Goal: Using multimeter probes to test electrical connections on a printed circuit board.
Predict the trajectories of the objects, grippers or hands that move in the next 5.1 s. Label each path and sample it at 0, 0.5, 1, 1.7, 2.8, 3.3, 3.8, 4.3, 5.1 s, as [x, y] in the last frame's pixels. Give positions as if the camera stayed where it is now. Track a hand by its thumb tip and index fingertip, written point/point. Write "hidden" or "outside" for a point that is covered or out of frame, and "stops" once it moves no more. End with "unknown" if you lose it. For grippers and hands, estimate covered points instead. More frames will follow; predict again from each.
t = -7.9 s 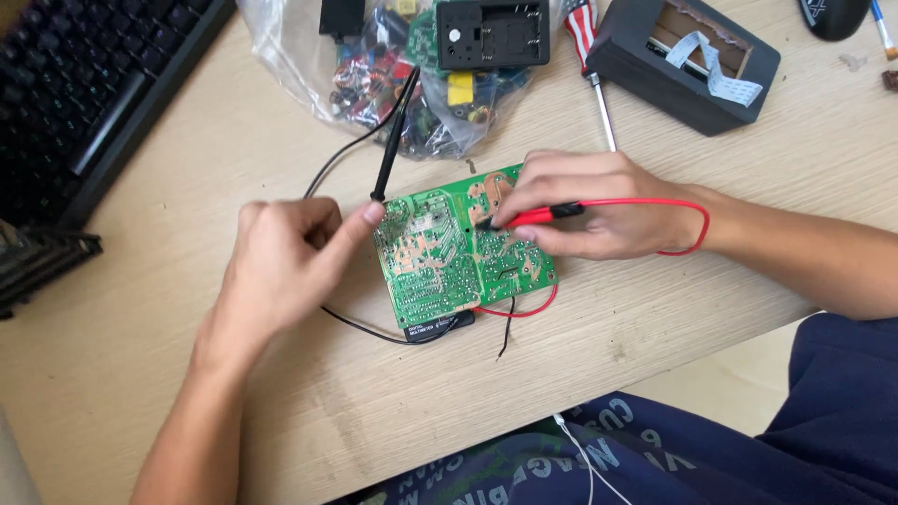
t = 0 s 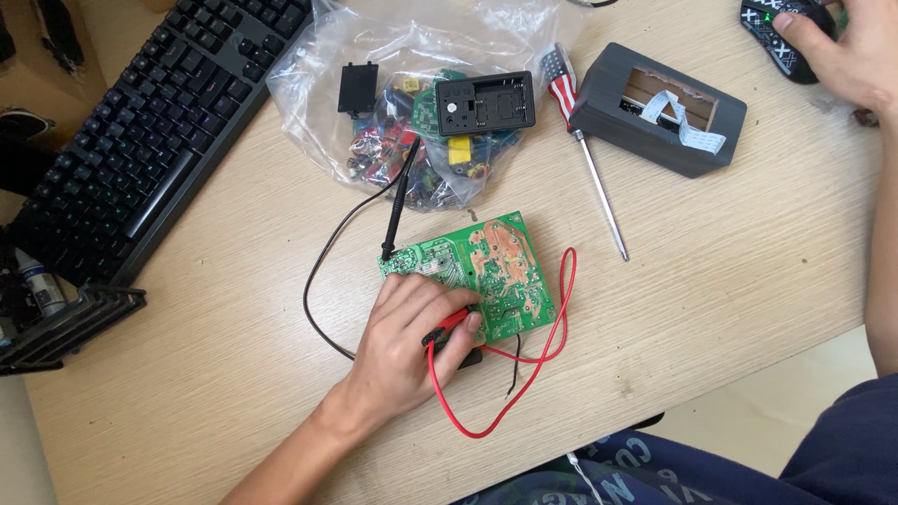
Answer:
red multimeter probe: [449, 324] [453, 322] [451, 322] [451, 322] [520, 254] [529, 276] [528, 273] [529, 273] [527, 289]
black multimeter probe: [396, 215] [396, 215] [396, 215] [396, 215] [396, 215] [346, 225] [334, 236] [349, 216] [356, 206]
black patterned computer mouse: [786, 34] [788, 32] [787, 35] [787, 34] [706, 68] stops
left hand: [479, 317]/[475, 304] [481, 317]/[475, 305] [480, 316]/[474, 304] [480, 316]/[474, 304] [474, 278]/[418, 275] [394, 236]/[386, 267] [381, 245]/[393, 264] [380, 249]/[394, 273] [385, 244]/[395, 261]
right hand: [784, 11]/outside [778, 26]/outside [778, 26]/outside [776, 26]/outside [511, 272]/[502, 255] [504, 285]/[493, 279] [506, 281]/[491, 277] [506, 282]/[492, 279] [503, 296]/[490, 294]

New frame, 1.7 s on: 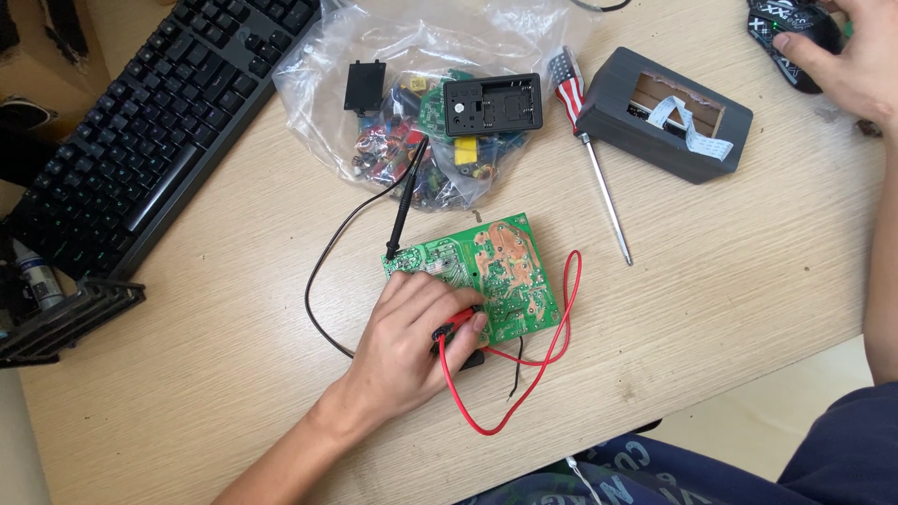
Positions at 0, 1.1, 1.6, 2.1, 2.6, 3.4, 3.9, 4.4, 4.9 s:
red multimeter probe: [456, 323] [526, 256] [535, 278] [534, 275] [535, 275] [532, 292] [534, 291] [532, 289] [526, 289]
black multimeter probe: [401, 213] [401, 213] [350, 224] [338, 235] [354, 214] [361, 204] [374, 201] [386, 197] [391, 197]
black patterned computer mouse: [793, 42] [721, 73] stops
left hand: [485, 318]/[480, 306] [479, 280]/[424, 275] [398, 236]/[390, 267] [385, 245]/[396, 264] [384, 249]/[398, 272] [389, 244]/[398, 261] [395, 240]/[396, 276] [399, 241]/[392, 279] [402, 237]/[395, 275]
right hand: [781, 34]/outside [517, 274]/[508, 257] [509, 287]/[499, 281] [512, 283]/[497, 278] [512, 283]/[497, 281] [508, 298]/[495, 296] [510, 294]/[497, 292] [507, 294]/[495, 292] [502, 296]/[491, 292]

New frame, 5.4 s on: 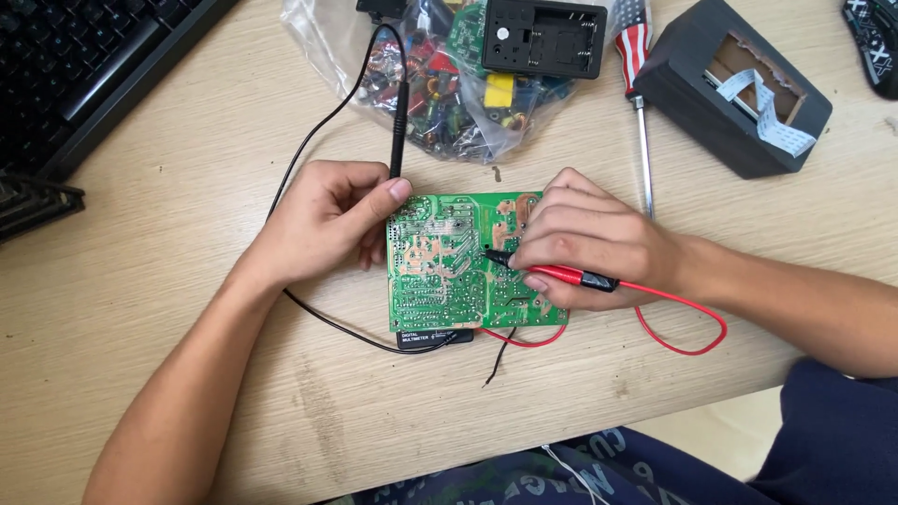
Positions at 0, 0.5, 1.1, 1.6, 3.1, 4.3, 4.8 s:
green printed circuit board: [478, 261] [537, 253] [539, 253] [537, 253] [518, 242] stops
red multimeter probe: [553, 271] [601, 235] [617, 243] [617, 242] [611, 236] [614, 261] [613, 220]
black multimeter probe: [398, 136] [417, 164] [453, 169] [465, 168] [460, 122] [466, 118] [474, 125]
left hand: [406, 187]/[387, 234] [452, 212]/[439, 255] [464, 218]/[434, 255] [463, 215]/[429, 249] [449, 168]/[421, 210] [452, 163]/[418, 209] [455, 168]/[406, 204]
right hand: [521, 275]/[509, 271] [575, 256]/[559, 239] [582, 250]/[573, 240] [583, 244]/[572, 237] [577, 242]/[568, 232] [582, 277]/[567, 261] [586, 229]/[575, 214]

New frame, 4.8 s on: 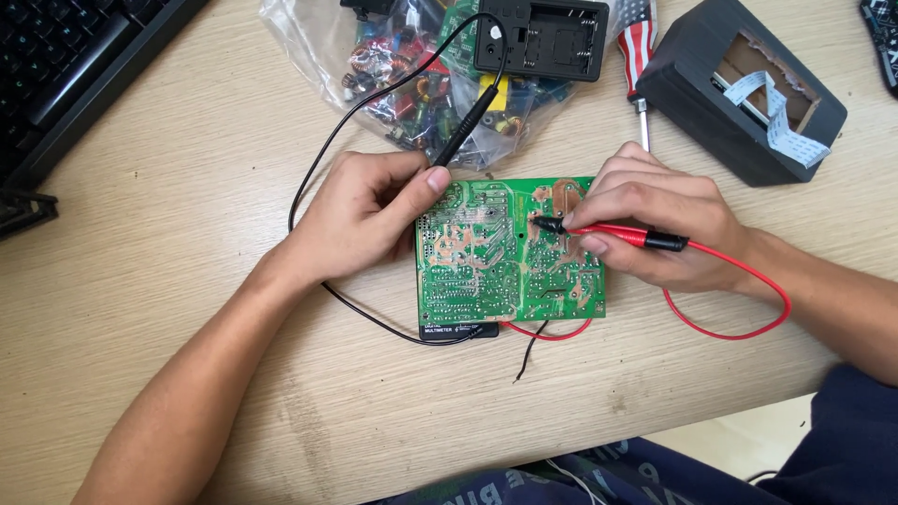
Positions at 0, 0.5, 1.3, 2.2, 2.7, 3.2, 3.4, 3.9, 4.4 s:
red multimeter probe: [612, 233] [605, 228] [564, 204] [567, 251] [572, 260] [560, 277] [558, 275] [551, 269] [547, 263]
black multimeter probe: [464, 129] [463, 138] [462, 145] [467, 144] [468, 143] [469, 141] [469, 137] [433, 118] [358, 157]
left hand: [445, 175]/[393, 212] [442, 181]/[389, 221] [455, 197]/[400, 227] [452, 190]/[414, 231] [455, 189]/[415, 229] [453, 188]/[415, 228] [453, 188]/[415, 228] [439, 172]/[404, 227] [402, 195]/[450, 186]
right hand: [583, 241]/[572, 225] [576, 241]/[565, 217] [530, 234]/[517, 215] [519, 261]/[507, 264] [522, 269]/[520, 272] [513, 285]/[510, 283] [514, 283]/[506, 281] [505, 276]/[495, 274] [502, 270]/[491, 266]

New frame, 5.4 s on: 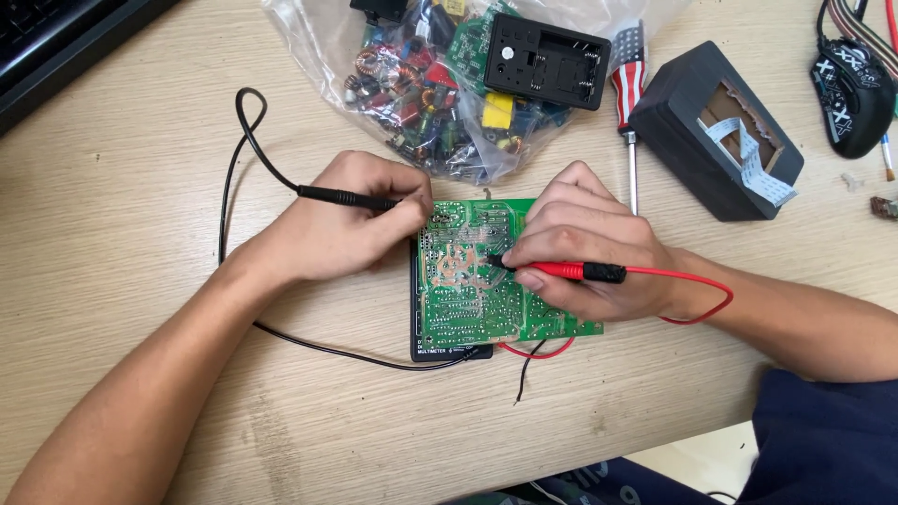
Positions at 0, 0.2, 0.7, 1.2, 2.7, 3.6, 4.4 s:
left hand: [423, 207]/[396, 233] [421, 202]/[391, 239] [433, 203]/[393, 230] stops
right hand: [518, 279]/[508, 259] [519, 270]/[507, 252] [516, 276]/[502, 256] [519, 274]/[508, 258] [517, 283]/[502, 263] [526, 273]/[522, 263] [529, 276]/[525, 269]

